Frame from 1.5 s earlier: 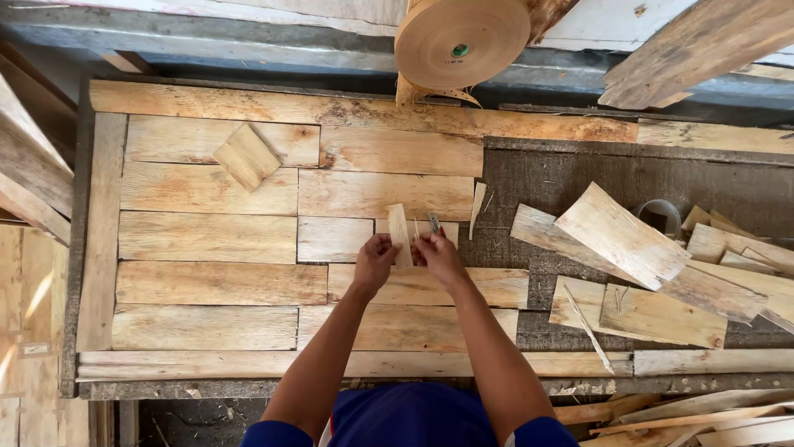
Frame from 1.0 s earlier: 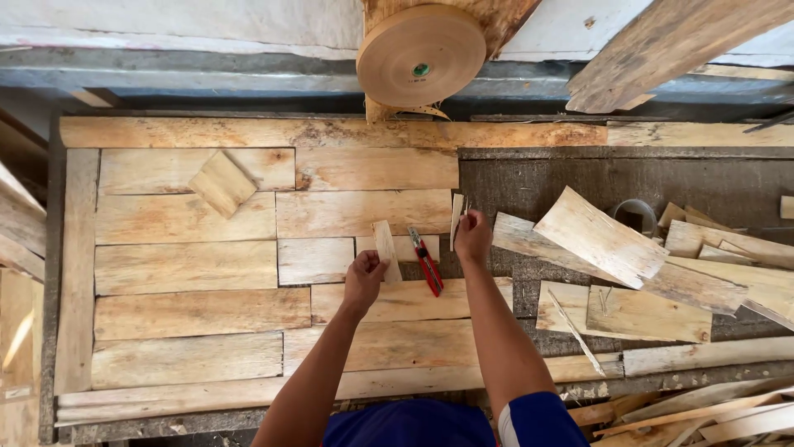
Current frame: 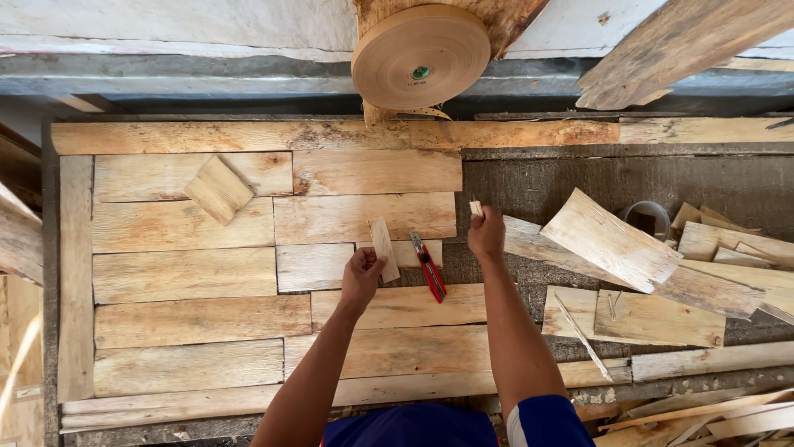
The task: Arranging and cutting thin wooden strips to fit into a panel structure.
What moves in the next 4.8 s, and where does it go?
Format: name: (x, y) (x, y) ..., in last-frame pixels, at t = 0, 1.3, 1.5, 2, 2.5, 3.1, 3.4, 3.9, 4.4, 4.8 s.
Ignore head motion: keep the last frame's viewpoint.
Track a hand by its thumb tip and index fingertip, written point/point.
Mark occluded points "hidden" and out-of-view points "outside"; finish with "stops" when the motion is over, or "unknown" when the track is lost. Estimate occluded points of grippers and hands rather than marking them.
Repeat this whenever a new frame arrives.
red utility knife: (428, 268) (428, 268) (428, 268) (428, 268) (428, 268) (428, 252) (432, 261) (446, 260) (436, 261) (444, 257)
small rectangular veneer strip: (385, 250) (400, 207) (399, 206) (398, 208) (395, 237) (351, 256) (384, 263) (398, 267) (392, 266) (391, 267)
thin tapered wood sliver: (476, 212) (480, 159) (481, 130) hidden hidden hidden hidden hidden hidden hidden
left hand: (385, 256)/(383, 256) (401, 215)/(399, 215) (401, 212)/(398, 211) (398, 213)/(399, 213) (395, 240)/(393, 246) (352, 262)/(353, 270) (381, 268)/(383, 274) (364, 282)/(355, 278) (366, 282)/(357, 267) (368, 280)/(355, 261)
right hand: (475, 213)/(476, 214) (489, 132)/(484, 135) (508, 105)/(499, 106) (512, 114)/(506, 111) (428, 241)/(432, 235) (425, 266)/(436, 250) (415, 264)/(416, 267) (426, 265)/(427, 267) (419, 264)/(423, 266) (427, 255)/(439, 247)

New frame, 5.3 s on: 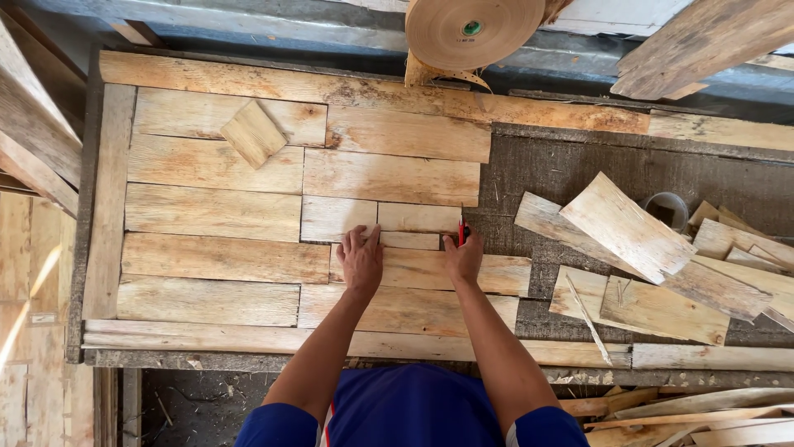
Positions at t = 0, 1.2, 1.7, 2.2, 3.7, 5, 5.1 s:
red utility knife: (462, 235) (448, 240) (442, 242) (442, 241) (433, 283) stops
left hand: (382, 244)/(378, 227) (383, 246)/(377, 224) (383, 245)/(377, 226) (384, 243)/(378, 227) (388, 283)/(380, 256) stops
right hand: (444, 235)/(463, 223) (433, 245)/(448, 236) (427, 247)/(440, 237) (428, 246)/(439, 234) (444, 294)/(436, 276) stops

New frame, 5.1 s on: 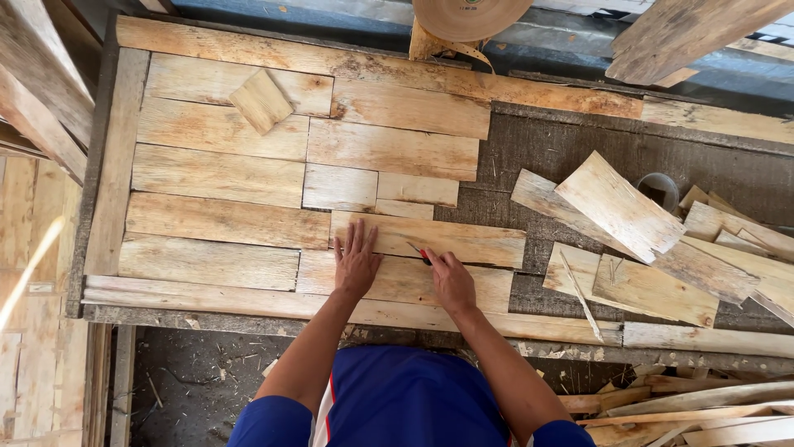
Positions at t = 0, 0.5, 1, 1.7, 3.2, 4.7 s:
red utility knife: (424, 255) (426, 256) (430, 277) (432, 279) (442, 268) (479, 278)
left hand: (382, 254)/(374, 224) (382, 254)/(374, 224) (382, 252)/(374, 224) (382, 254)/(374, 225) (381, 257)/(373, 227) (426, 260)/(413, 264)
right hand: (434, 267)/(427, 248) (434, 268)/(428, 249) (440, 288)/(431, 270) (440, 290)/(432, 270) (446, 279)/(442, 258) (469, 282)/(480, 275)

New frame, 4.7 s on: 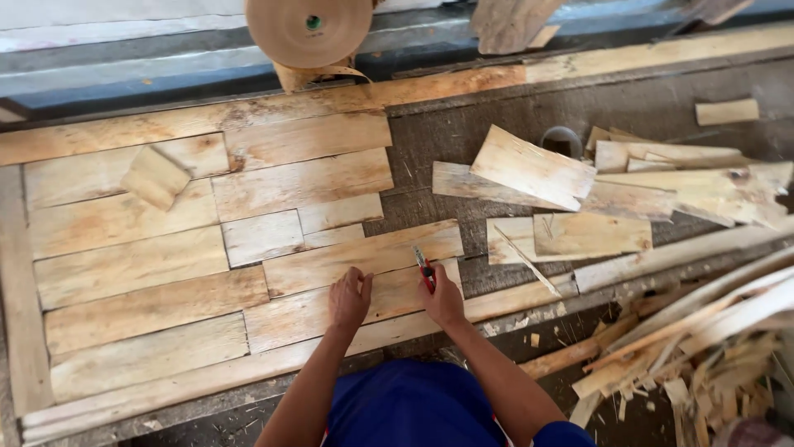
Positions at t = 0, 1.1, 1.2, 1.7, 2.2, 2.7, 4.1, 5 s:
red utility knife: (427, 273) (556, 215) (566, 207) (565, 207) (543, 192) (510, 219) (510, 168) (504, 143)
wide veneer sheet with notched end: (532, 168) (523, 166) (519, 167) (510, 181) (483, 186) (455, 172) (463, 170) (447, 127)
left hand: (371, 274)/(361, 281) (441, 255)/(434, 257) (446, 254)/(441, 255) (445, 236)/(435, 235) (419, 206)/(401, 205) (432, 189)/(436, 194) (419, 186)/(425, 177) (388, 156)/(378, 149)
right hand: (419, 280)/(427, 270) (544, 209)/(562, 202) (557, 202)/(570, 196) (551, 203)/(544, 209) (527, 191)/(522, 194) (497, 209)/(491, 216) (500, 162)/(499, 157) (491, 141)/(488, 140)

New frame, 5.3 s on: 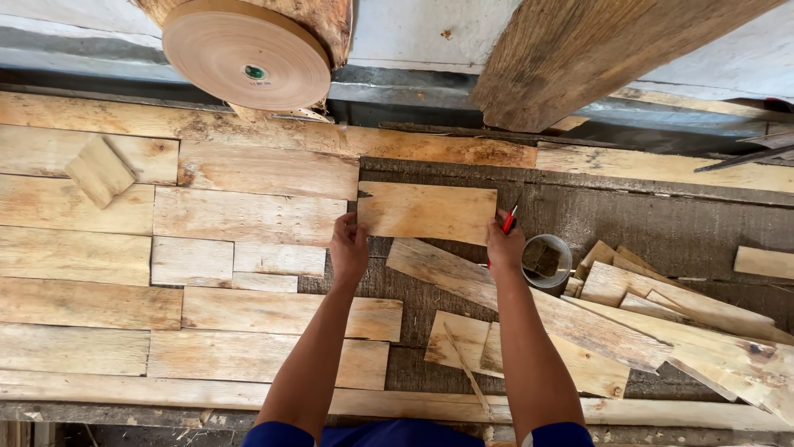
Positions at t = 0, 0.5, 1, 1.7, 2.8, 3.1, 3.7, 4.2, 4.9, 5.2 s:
red utility knife: (509, 223) (508, 211) (505, 211) (503, 211) (500, 213) (505, 213) (401, 210) (387, 211) stops
left hand: (362, 223)/(356, 217) (363, 218)/(357, 210) (368, 219)/(356, 206) (367, 221)/(354, 207) (421, 245)/(410, 212) (428, 248)/(411, 214) (433, 252)/(414, 220) stops
right hand: (492, 219)/(496, 213) (492, 209)/(498, 204) (489, 209)/(493, 203) (488, 208)/(492, 202) (486, 209)/(491, 203) (490, 209)/(501, 204) (410, 215)/(394, 197) (403, 216)/(382, 206) stops

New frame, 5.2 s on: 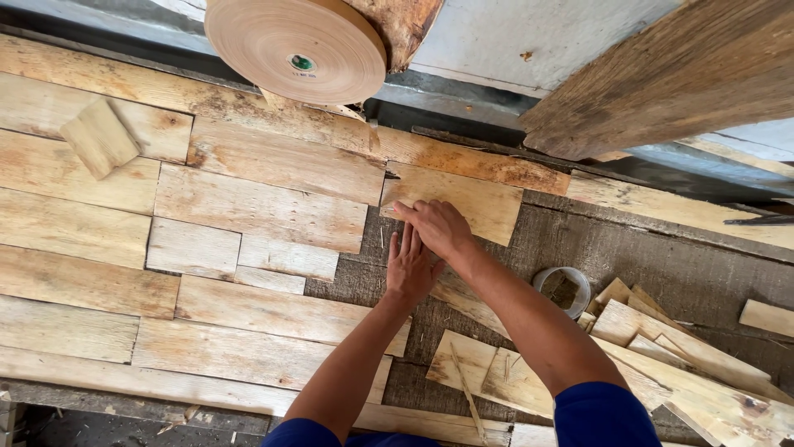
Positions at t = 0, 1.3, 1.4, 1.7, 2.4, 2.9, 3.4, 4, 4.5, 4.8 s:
red utility knife: (402, 211) (416, 215) (414, 214) (422, 217) (421, 218) (435, 221) (407, 236) hidden hidden hidden
wide veneer sheet with notched end: (452, 201) (452, 201) (452, 201) (452, 201) (449, 208) (445, 237) (430, 251) stops
left hand: (446, 259)/(430, 224) (448, 262)/(428, 223) (448, 261)/(428, 223) (449, 260)/(429, 223) (413, 232)/(410, 219) (421, 220)/(424, 212) (397, 228)/(394, 200) (403, 232)/(405, 192) stops
right hand: (419, 218)/(397, 203) (439, 219)/(415, 204) (442, 219)/(416, 205) (449, 218)/(421, 205) (452, 240)/(429, 211) (433, 243)/(443, 203) (407, 248)/(416, 217) (410, 256)/(419, 216) (415, 258)/(416, 217) (413, 262)/(415, 221)

